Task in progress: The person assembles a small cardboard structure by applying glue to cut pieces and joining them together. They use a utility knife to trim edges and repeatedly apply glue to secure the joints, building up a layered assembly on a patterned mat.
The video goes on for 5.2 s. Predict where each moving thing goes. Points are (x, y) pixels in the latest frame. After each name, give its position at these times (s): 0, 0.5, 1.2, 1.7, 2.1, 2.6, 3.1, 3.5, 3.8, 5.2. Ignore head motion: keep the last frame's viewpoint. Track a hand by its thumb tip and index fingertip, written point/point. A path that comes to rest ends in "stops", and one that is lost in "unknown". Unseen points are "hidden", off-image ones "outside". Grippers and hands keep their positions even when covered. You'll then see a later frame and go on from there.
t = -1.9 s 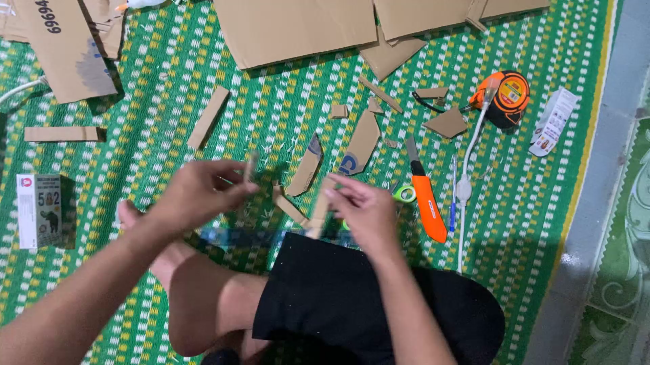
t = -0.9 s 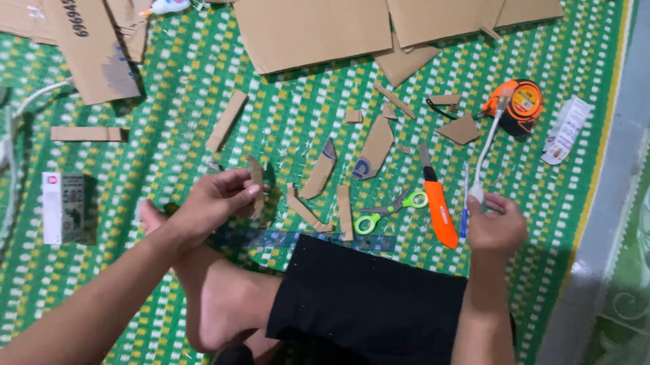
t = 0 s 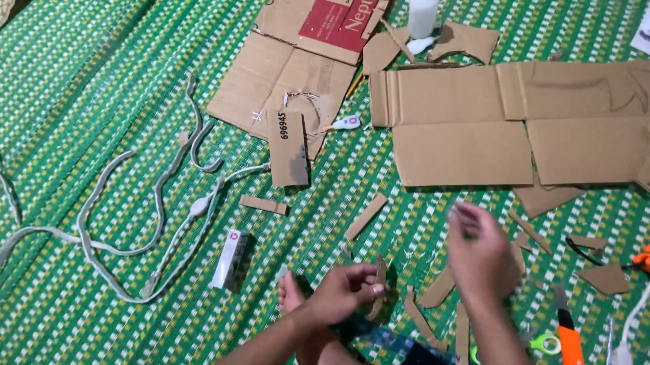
small white glue bottle: (346, 124) (341, 133) (445, 225) (418, 272) (407, 273) (400, 273) (399, 278) (398, 283) (397, 289) (479, 233)
angled narrow cardboard piece: (379, 287) (367, 279) (370, 267) (377, 276) (376, 282) (375, 284) (373, 284) (373, 283) (373, 283) (382, 273)
left hand: (377, 291)/(385, 275) (363, 280)/(374, 268) (371, 281)/(356, 252) (375, 248)/(382, 243) (383, 257)/(383, 253) (379, 258)/(381, 254) (378, 259)/(379, 253) (376, 257)/(378, 253) (375, 257)/(378, 253) (368, 252)/(368, 246)
right hand: (453, 218)/(460, 208) (347, 135)/(344, 127) (439, 229)/(452, 221) (420, 278)/(425, 272) (408, 277)/(416, 272) (402, 274)/(407, 270) (400, 278)/(405, 275) (400, 286)/(407, 280) (397, 291)/(405, 288) (493, 244)/(517, 248)

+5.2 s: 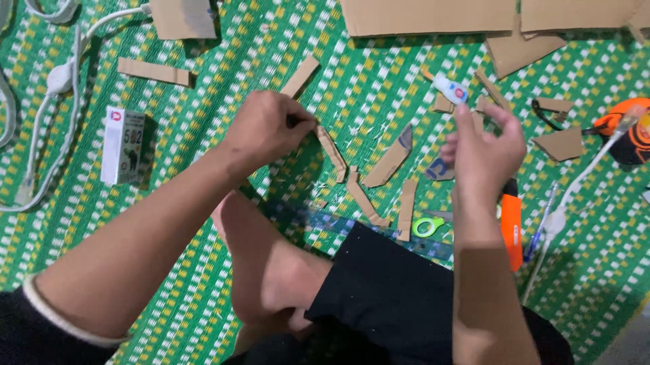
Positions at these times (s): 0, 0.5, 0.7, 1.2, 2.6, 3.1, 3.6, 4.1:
straight cardboard strip: (407, 209) (402, 199) (407, 186) (352, 149) (337, 148) (337, 149) (332, 145) (331, 146)
left hand: (312, 129)/(313, 122) (309, 138)/(311, 131) (306, 136)/(308, 127) (333, 129)/(356, 116) (327, 136)/(322, 140) (325, 138)/(320, 142) (310, 130)/(321, 129) (317, 142)/(320, 141)
right hand: (465, 104)/(492, 107) (395, 219)/(414, 205) (410, 205)/(417, 200) (368, 164)/(365, 150) (354, 163)/(354, 154) (354, 164)/(350, 161) (358, 167)/(353, 161) (357, 167)/(339, 146)

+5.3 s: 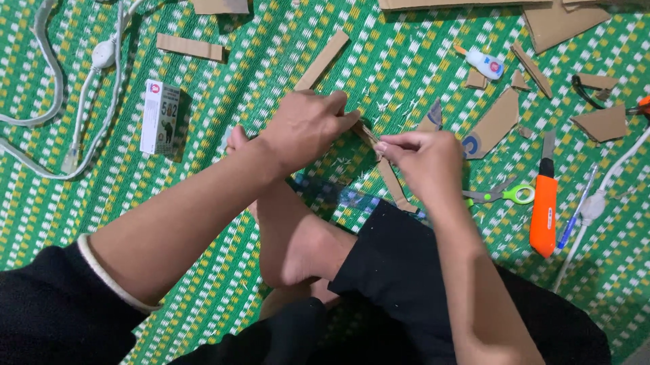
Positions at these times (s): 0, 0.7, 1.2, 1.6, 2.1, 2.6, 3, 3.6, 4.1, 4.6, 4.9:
left hand: (346, 117)/(356, 117) (347, 118)/(358, 116) (345, 118)/(359, 114) (348, 117)/(349, 120) (357, 115)/(350, 121) (355, 116)/(345, 121) (354, 113)/(346, 121) (351, 114)/(348, 121) (355, 129)/(367, 89) (364, 130)/(361, 99) (361, 130)/(362, 94)
right hand: (386, 151)/(383, 138) (380, 147)/(372, 129) (383, 145)/(365, 128) (375, 147)/(370, 146) (381, 141)/(374, 129) (378, 144)/(372, 134) (380, 141)/(374, 130) (379, 145)/(373, 136) (380, 139)/(380, 124) (388, 155)/(383, 141) (392, 156)/(380, 145)

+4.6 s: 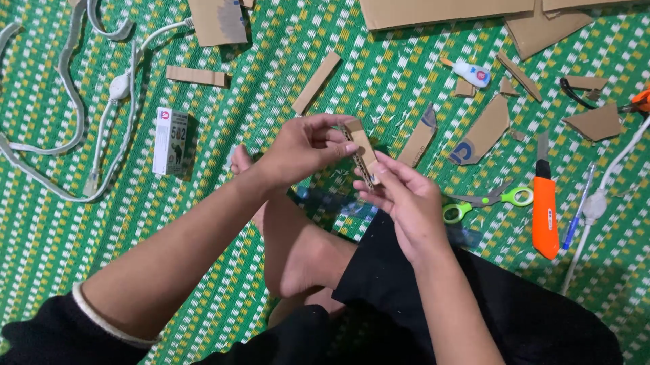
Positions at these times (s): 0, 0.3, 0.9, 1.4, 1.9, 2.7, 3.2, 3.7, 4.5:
angled narrow cardboard piece: (357, 157) (353, 155) (364, 152) (370, 159) (374, 166) (346, 163) (347, 142) (347, 142) (350, 124)
straight cardboard strip: (364, 150) (362, 152) (361, 160) (367, 168) (371, 175) (339, 159) (338, 139) (338, 139) (342, 122)
angled narrow cardboard piece: (386, 195) (386, 195) (386, 195) (386, 195) (386, 195) (386, 195) (390, 188) (397, 182) (387, 171)
left hand: (355, 148)/(352, 119) (352, 149)/(353, 114) (353, 147)/(362, 135) (357, 167)/(363, 136) (357, 178)/(360, 154) (331, 143)/(324, 136) (339, 164)/(319, 168) (342, 169)/(318, 175) (346, 147)/(332, 120)
right hand: (380, 171)/(376, 157) (384, 172)/(374, 162) (364, 188)/(377, 167) (379, 190)/(394, 166) (384, 191)/(398, 171) (416, 190)/(428, 177) (394, 210)/(406, 189) (393, 200)/(402, 191) (492, 94)/(507, 69)

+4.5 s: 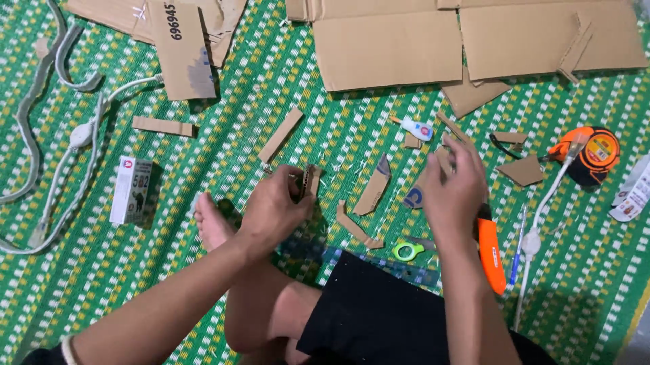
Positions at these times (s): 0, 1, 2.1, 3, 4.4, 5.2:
small white glue bottle: (416, 129) (392, 206) (365, 223) (396, 234) (357, 225) (346, 224)
angled narrow cardboard piece: (315, 182) (314, 218) (316, 231) (285, 182) hidden hidden
straight cardboard strip: (307, 182) (308, 222) (308, 234) (274, 188) hidden hidden
angled narrow cardboard piece: (354, 228) (354, 228) (354, 228) (351, 219) (334, 220) (327, 219)
left hand: (312, 203)/(299, 177) (313, 193)/(311, 220) (321, 204)/(327, 220) (334, 221)/(328, 211) (330, 230)/(327, 212) (328, 228)/(323, 216)
right hand: (435, 157)/(444, 138) (389, 211)/(389, 203) (363, 232)/(373, 226) (405, 235)/(402, 236) (361, 226)/(365, 227) (349, 223)/(355, 225)

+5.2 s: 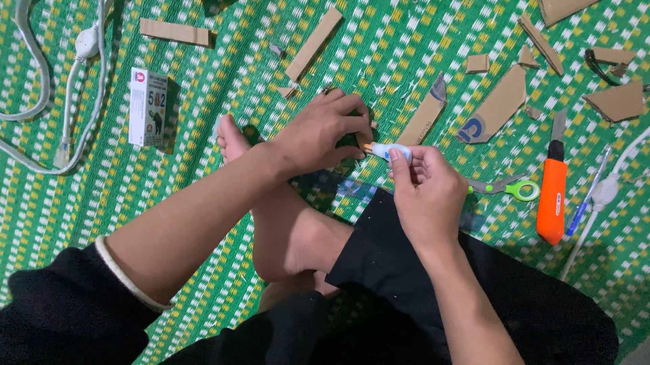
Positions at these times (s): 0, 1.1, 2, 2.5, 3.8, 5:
small white glue bottle: (391, 152) (391, 156) (395, 157) (414, 162) (484, 162) (482, 161)
angled narrow cardboard piece: (367, 146) (370, 147) (372, 148) (381, 150) (387, 152) (368, 146)
left hand: (365, 156)/(361, 141) (367, 154)/(362, 139) (366, 155)/(361, 138) (366, 152)/(360, 142) (356, 151)/(367, 137) (316, 124)/(311, 98)
right hand: (397, 151)/(402, 154) (395, 154)/(403, 159) (399, 155)/(408, 164) (417, 161)/(426, 169) (500, 167)/(488, 167) (374, 158)/(377, 134)

